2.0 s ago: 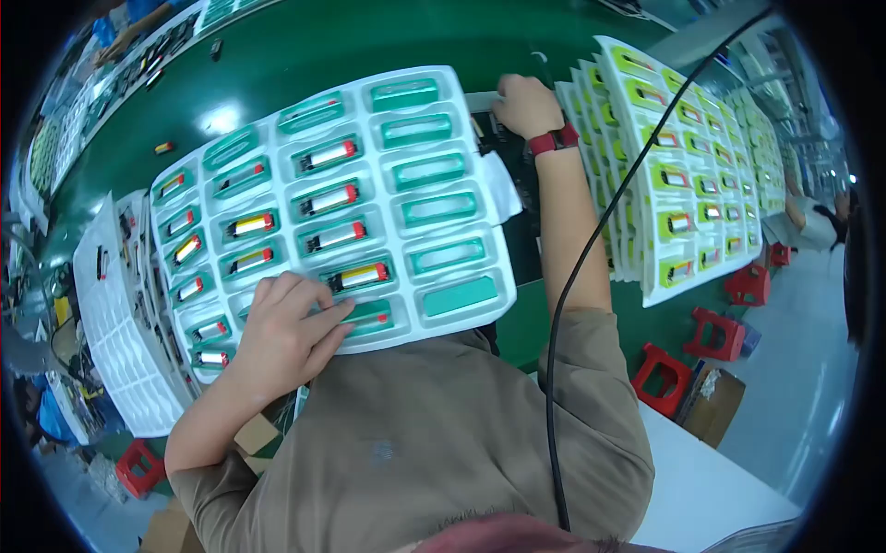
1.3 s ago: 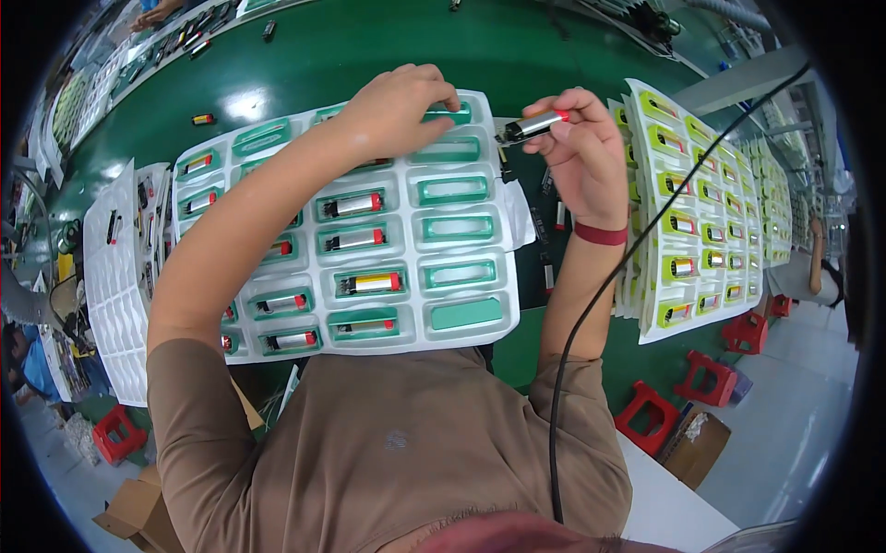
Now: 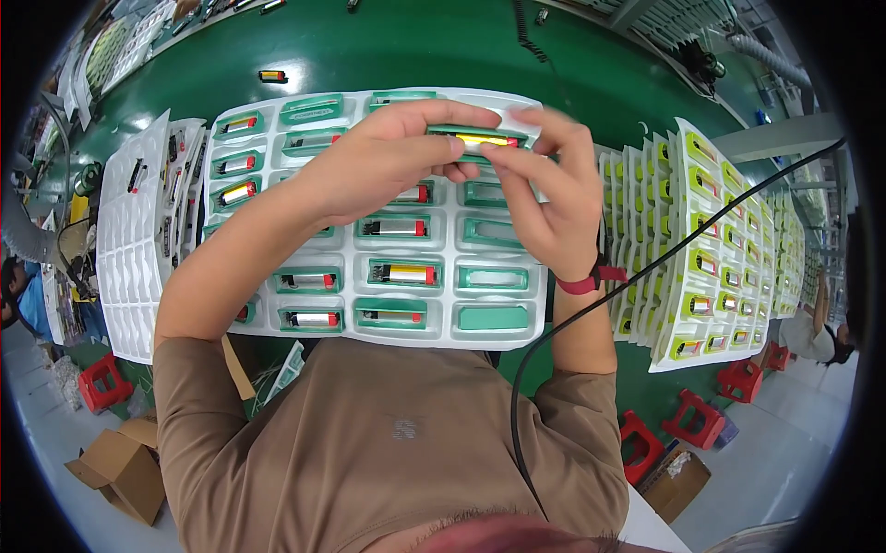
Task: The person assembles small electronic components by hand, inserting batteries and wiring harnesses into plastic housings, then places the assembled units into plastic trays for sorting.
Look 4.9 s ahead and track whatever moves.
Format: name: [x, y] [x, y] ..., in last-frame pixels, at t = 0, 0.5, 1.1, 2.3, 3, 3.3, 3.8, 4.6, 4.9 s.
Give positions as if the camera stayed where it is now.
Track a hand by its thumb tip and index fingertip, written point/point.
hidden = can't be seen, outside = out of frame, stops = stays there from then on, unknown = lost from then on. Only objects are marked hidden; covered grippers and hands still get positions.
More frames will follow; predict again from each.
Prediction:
green plastic housing: [478, 142] [457, 149] [506, 154] [501, 110] stops
green plastic housing: [496, 152] [496, 152] [496, 152] [496, 152] [496, 152] [506, 156] [480, 140] [466, 138] [461, 151]
battery module with red cap: [482, 141] hidden hidden hidden hidden [509, 111] stops
battery module with red cap: [273, 75] [273, 75] [273, 75] [334, 68] [536, 108] [578, 158] [563, 156] [516, 132] [508, 143]
left hand: [462, 146]/[491, 130] [427, 148]/[470, 125] [451, 134]/[493, 119] [319, 76]/[325, 71] [510, 107]/[519, 108] [505, 138]/[511, 117] [464, 119]/[487, 114] [437, 79]/[481, 121] [426, 103]/[474, 121]
right hand: [509, 168]/[501, 142] [493, 179]/[500, 142] [513, 176]/[521, 140] [536, 100]/[541, 105] [532, 146]/[539, 108] [559, 175]/[564, 156] [554, 178]/[563, 155] [523, 171]/[533, 149] [512, 173]/[526, 155]

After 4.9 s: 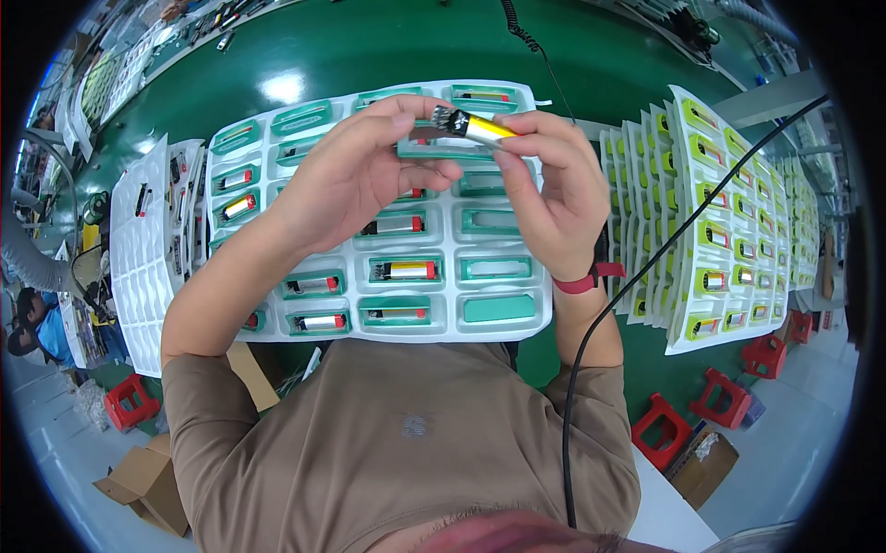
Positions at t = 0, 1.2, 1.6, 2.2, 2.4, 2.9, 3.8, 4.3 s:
green plastic housing: [443, 142] [462, 164] [470, 168] [531, 105] [534, 112] [525, 132] [601, 204] [548, 199]
battery module with red cap: [475, 127] hidden hidden hidden hidden [517, 121] [537, 159] [549, 186]
left hand: [398, 99]/[453, 111] [404, 168]/[458, 136] [430, 168]/[482, 119] [510, 103]/[532, 68] [510, 103]/[531, 66] [496, 127]/[517, 81] [582, 203]/[628, 177] [473, 198]/[547, 156]
right hand: [499, 159]/[509, 138] [484, 187]/[476, 139] [501, 187]/[503, 144] [535, 131]/[553, 103] [543, 130]/[559, 104] [517, 128]/[517, 105] [562, 173]/[619, 156] [537, 197]/[563, 191]

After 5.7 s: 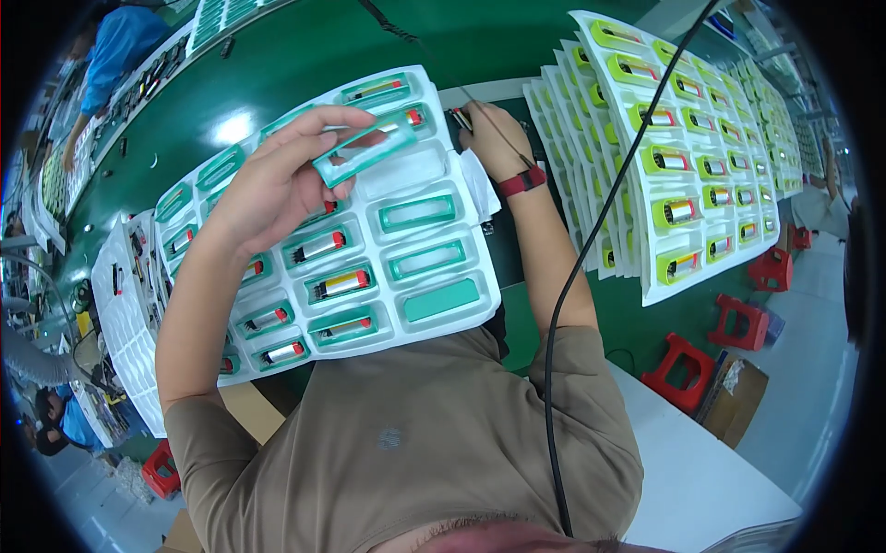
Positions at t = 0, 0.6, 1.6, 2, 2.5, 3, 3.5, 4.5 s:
green plastic housing: [367, 147] [379, 143] [386, 133] [371, 117] [400, 132] [395, 169] stops
green plastic housing: [417, 213] [417, 213] [417, 213] [417, 213] [417, 213] [417, 213] [418, 210] [351, 148]
battery module with red cap: [461, 120] [455, 126] [378, 132] [368, 124] [385, 149] [398, 170] stops
battery module with red cap: hidden hidden hidden hidden hidden hidden [513, 126] [461, 125]
left hand: [328, 131]/[361, 108] [326, 128]/[369, 119] [352, 148]/[374, 117] [345, 132]/[361, 99] [367, 145]/[381, 103] [375, 167]/[387, 152] [398, 221]/[399, 210] [299, 142]/[345, 125]
right hand: [462, 131]/[466, 114] [478, 122]/[460, 98] [421, 144]/[397, 124] [392, 126]/[395, 92] [417, 141]/[428, 102] [503, 123]/[509, 118] [518, 138]/[523, 128] [468, 126]/[473, 66]

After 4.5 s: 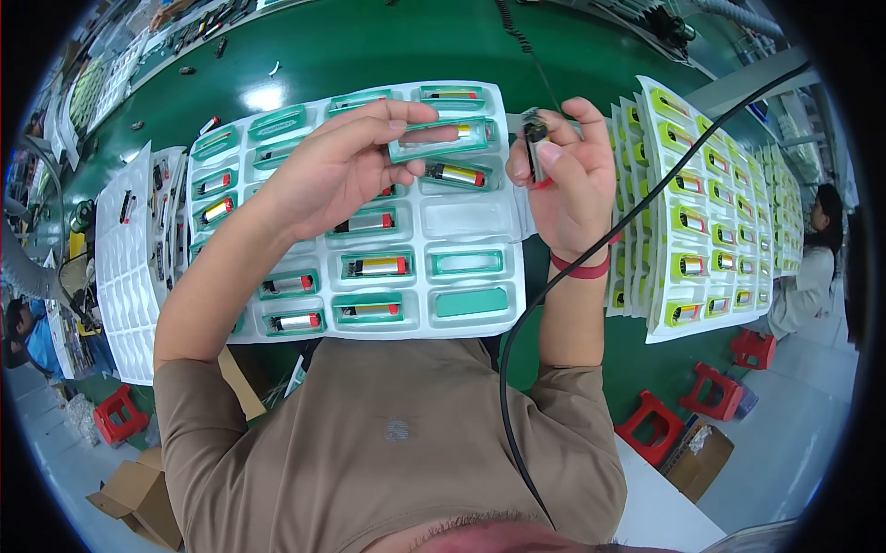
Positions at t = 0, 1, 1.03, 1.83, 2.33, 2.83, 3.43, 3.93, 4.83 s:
green plastic housing: [440, 138] [461, 130] [462, 132] [465, 117] [485, 121] [468, 170] [460, 210] stops
green plastic housing: [465, 263] [465, 263] [465, 263] [465, 263] [465, 263] [465, 263] [468, 258] [453, 164] [429, 139]
battery module with red cap: [537, 149] [459, 132] [460, 133] [466, 118] hidden hidden [460, 210] stops
left hand: [395, 117]/[437, 116] [450, 142]/[466, 118] [451, 147]/[466, 119] [451, 116]/[467, 97] [461, 116]/[477, 86] [423, 162]/[460, 138] [437, 267]/[459, 244] [418, 153]/[449, 138] [382, 107]/[430, 111]
right hand: [548, 151]/[562, 102] [481, 147]/[495, 127] [481, 149]/[495, 130] [488, 125]/[501, 95] [490, 137]/[513, 106] [475, 186]/[471, 139] [543, 181]/[547, 176] [560, 193]/[566, 188] [567, 182]/[566, 148]

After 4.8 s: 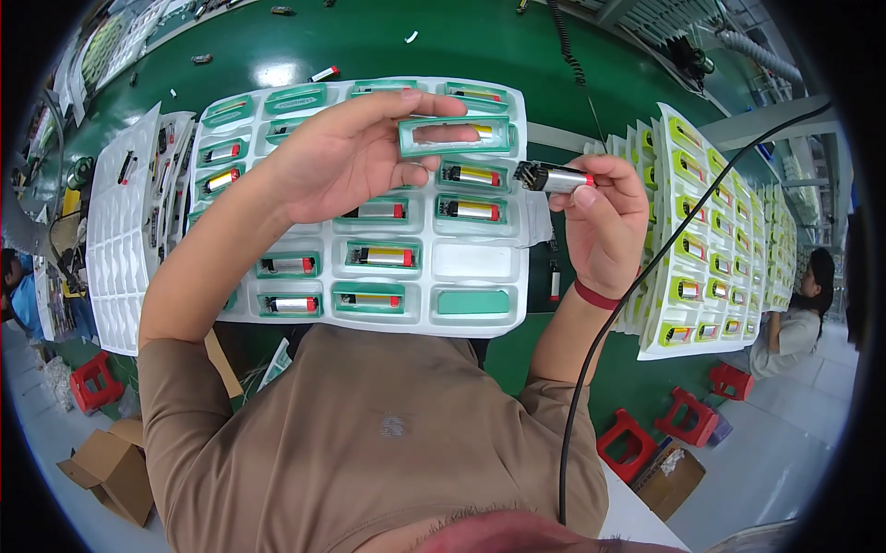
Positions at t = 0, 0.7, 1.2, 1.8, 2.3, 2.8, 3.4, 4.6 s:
green plastic housing: [454, 135] [480, 149] [485, 154] [476, 139] [482, 192] [484, 238] [480, 234] [471, 255]
battery module with red cap: [556, 178] [486, 154] [487, 155] hidden hidden [479, 245] [509, 211] [471, 255]
left hand: [413, 97]/[458, 108] [432, 95]/[484, 124] [465, 155]/[493, 134] [453, 147]/[482, 118] [426, 181]/[494, 157] [443, 237]/[486, 241] [460, 226]/[510, 204] [441, 325]/[459, 297]
right hand: [582, 195]/[585, 163] [506, 176]/[524, 148] [504, 172]/[534, 125] [493, 161]/[510, 118] [497, 204]/[521, 177] [508, 264]/[557, 198] [506, 268]/[539, 201] [515, 221]/[520, 209]

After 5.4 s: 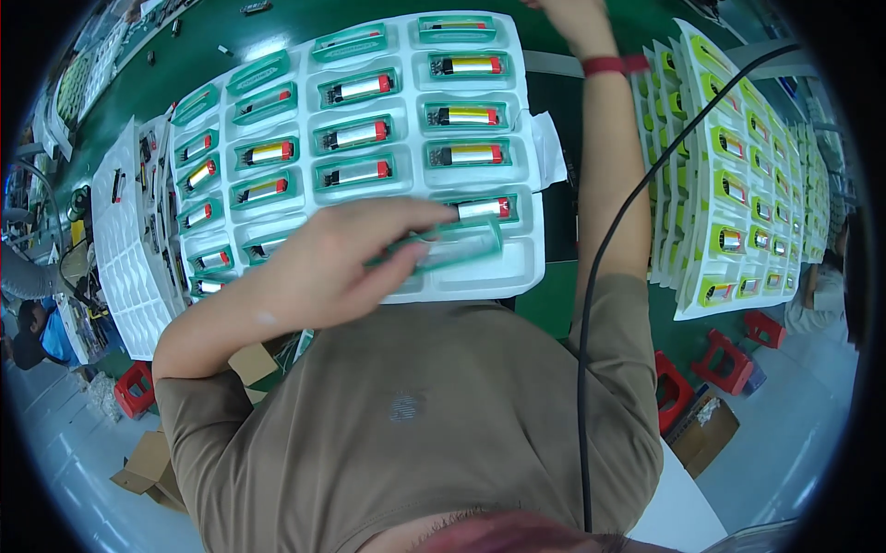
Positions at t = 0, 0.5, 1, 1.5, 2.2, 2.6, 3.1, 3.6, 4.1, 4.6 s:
green plastic housing: [450, 247] [419, 139] [433, 142] [440, 148] [433, 170] [476, 252] [476, 265] [476, 264] [476, 264] hidden
battery module with red cap: [429, 88] [477, 137] [428, 141] [444, 148] hidden hidden [482, 263] [475, 264] [475, 264] hidden
left hand: [408, 257]/[442, 223] [360, 115]/[428, 110] [365, 93]/[441, 109] [422, 157]/[458, 121] [370, 169]/[433, 133] [422, 252]/[459, 223] [437, 258]/[466, 243] [187, 198]/[178, 163] [182, 185]/[183, 108] [558, 87]/[575, 56]
right hand: outside [512, 153]/[509, 113] [479, 160]/[469, 141] [490, 155]/[493, 114] [477, 173]/[470, 136] [505, 259]/[508, 236] [571, 173]/[576, 158] [574, 152]/[568, 135] [567, 179]/[599, 152] [561, 178]/[598, 157]

